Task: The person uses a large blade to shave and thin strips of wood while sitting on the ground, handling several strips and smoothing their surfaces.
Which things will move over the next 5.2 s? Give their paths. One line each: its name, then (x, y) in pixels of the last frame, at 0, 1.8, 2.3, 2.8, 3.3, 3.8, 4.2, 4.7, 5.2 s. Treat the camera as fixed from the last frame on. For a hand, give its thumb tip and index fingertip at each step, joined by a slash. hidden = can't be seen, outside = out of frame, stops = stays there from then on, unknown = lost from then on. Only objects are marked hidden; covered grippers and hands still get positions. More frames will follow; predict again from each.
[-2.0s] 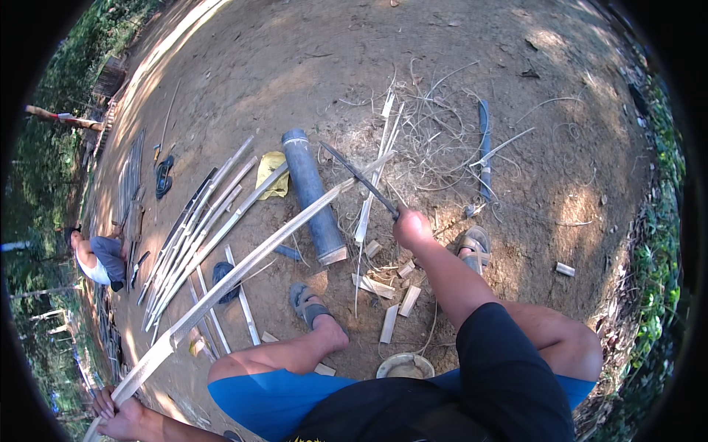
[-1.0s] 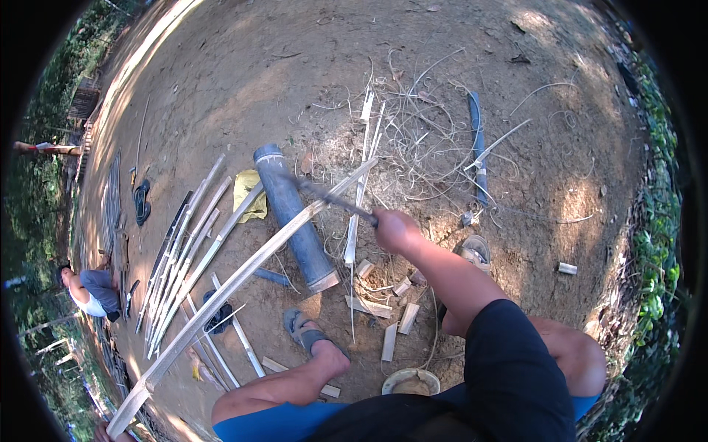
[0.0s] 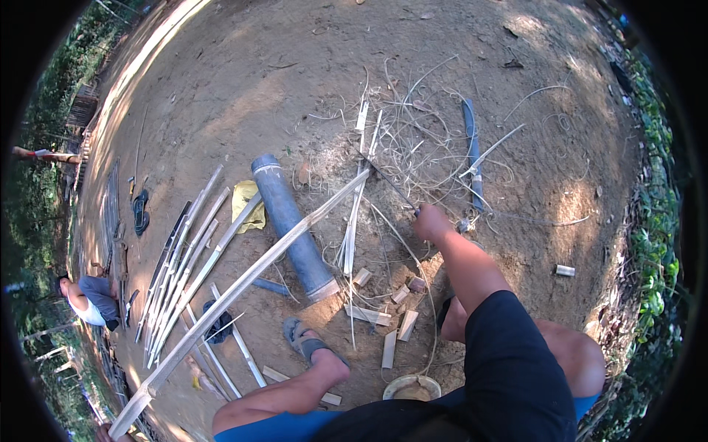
machete with brown handle: (398, 190) (320, 236) (351, 203) (397, 194) (366, 198) (393, 197) (385, 198) (387, 197) (419, 189)
long split bamboo strip: (230, 294) (227, 309) (231, 301) (226, 301) (227, 297) (225, 301) (221, 311) (229, 307) (222, 303)
right hand: (418, 218)/(417, 214) (365, 265)/(365, 260) (389, 240)/(384, 235) (414, 220)/(412, 214) (411, 226)/(406, 220) (419, 224)/(418, 216) (412, 228)/(409, 222) (420, 222)/(418, 216) (419, 225)/(427, 229)

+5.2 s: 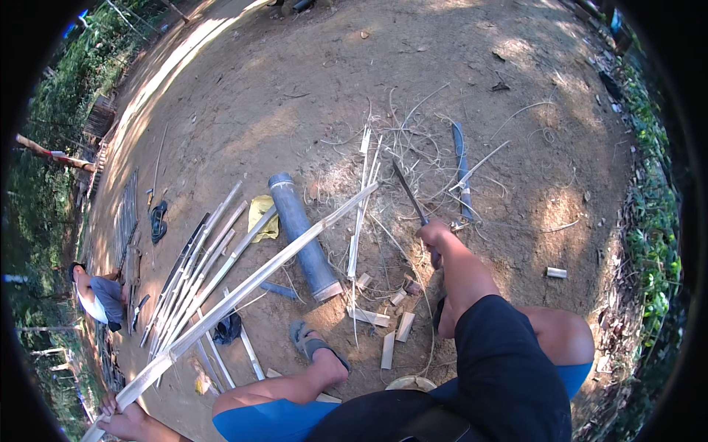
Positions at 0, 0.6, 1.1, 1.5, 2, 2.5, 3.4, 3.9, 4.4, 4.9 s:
machete with brown handle: (415, 203) (407, 223) (495, 202) (665, 263) hidden hidden hidden (258, 322) (237, 373) (229, 417)
long split bamboo strip: (236, 296) (221, 339) (215, 359) (306, 338) (487, 292) (649, 274) hidden outside outside outside
left hand: (93, 420)/(102, 411) outside (129, 406)/(130, 401) (128, 358)/(139, 353) (141, 255)/(147, 250) (366, 310)/(350, 274) unknown
right hand: (415, 236)/(422, 239) (377, 232)/(377, 238) (442, 196)/(441, 205) (650, 247)/(634, 230) unknown

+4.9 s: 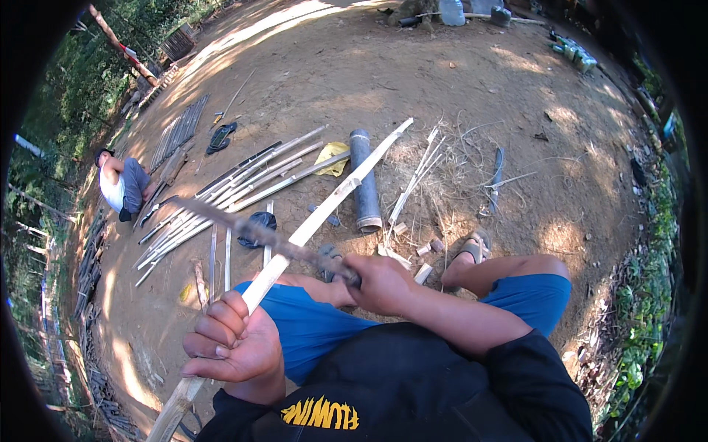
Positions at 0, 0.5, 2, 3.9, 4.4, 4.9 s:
machete with brown handle: (277, 243) (356, 182) (351, 150) (374, 133) (351, 140) (368, 140)
long split bamboo strip: (271, 273) (282, 254) (263, 177) (280, 125) (248, 150) (261, 145)
left hand: (183, 373)/(223, 350) (176, 358)/(220, 346) (106, 245)/(135, 261) (121, 108)/(135, 112) (356, 292)/(351, 294) (354, 299)/(351, 302)
right hand: (356, 272)/(356, 258) (380, 240)/(384, 231) (382, 182)/(381, 178) (390, 159)/(387, 159) (385, 160)/(381, 159) (403, 157)/(400, 156)

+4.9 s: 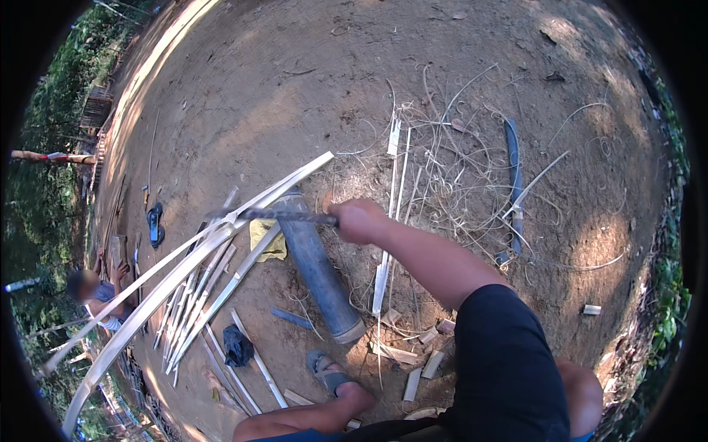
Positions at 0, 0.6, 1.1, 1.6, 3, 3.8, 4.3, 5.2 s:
machete with brown handle: (290, 217) (350, 183) (444, 254) (358, 353) outside outside (311, 368) (274, 258)
long split bamboo strip: (177, 275) (168, 285) (133, 411) hidden outside outside outside (190, 365)
left hand: (364, 403)/(363, 403) (367, 386)/(362, 385) unknown
right hand: (355, 218)/(349, 213) (359, 208)/(363, 212) (422, 271)/(422, 275) (365, 377)/(371, 378) outside outside (382, 396)/(380, 383) (340, 293)/(335, 282)

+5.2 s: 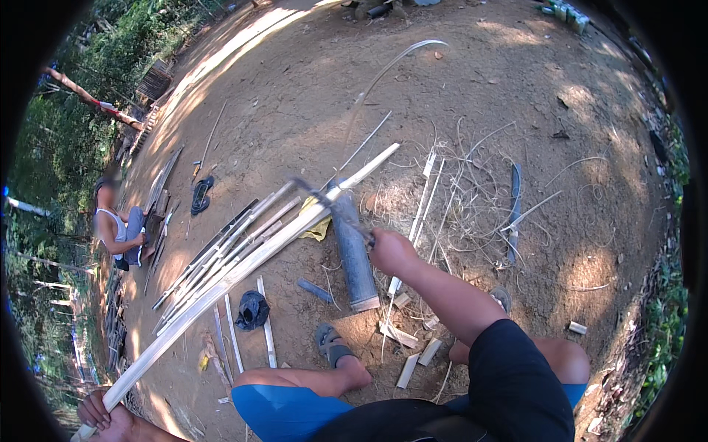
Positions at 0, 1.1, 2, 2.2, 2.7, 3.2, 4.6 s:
machete with brown handle: (337, 211) (395, 173) (418, 159) (428, 167) (441, 241) (237, 390) (360, 289)
long split bamboo strip: (227, 282) (235, 242) (253, 227) (253, 231) (168, 319) outside outside
right hand: (379, 248)/(375, 242) (420, 201)/(415, 195) (430, 187)/(432, 186) (429, 190)/(432, 195) (434, 243)/(438, 246) (322, 402)/(321, 391) (376, 348)/(387, 336)

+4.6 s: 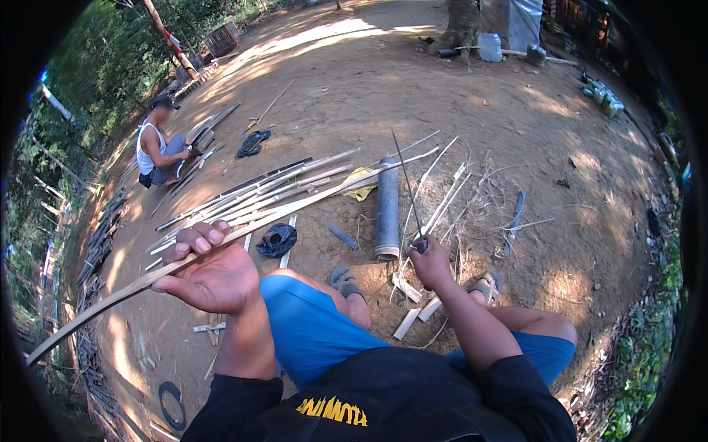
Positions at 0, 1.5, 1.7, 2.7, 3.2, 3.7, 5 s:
machete with brown handle: (412, 199) (298, 224) (369, 194) (327, 194) (367, 174) (408, 160) (440, 170)
long split bamboo strip: (230, 236) (217, 256) (217, 249) (265, 216) (262, 216) (267, 204) (258, 208)
left hand: (154, 293)/(184, 251) (102, 324)/(131, 291) (102, 312)/(131, 281) (77, 285)/(105, 267) (46, 276)/(70, 271) (41, 221)/(58, 224) (60, 204)/(64, 210)
right hand: (409, 250)/(417, 247) (360, 266)/(359, 255) (394, 238)/(395, 230) (372, 232)/(371, 225) (394, 207)/(391, 203) (421, 190)/(420, 188) (450, 189)/(450, 189)

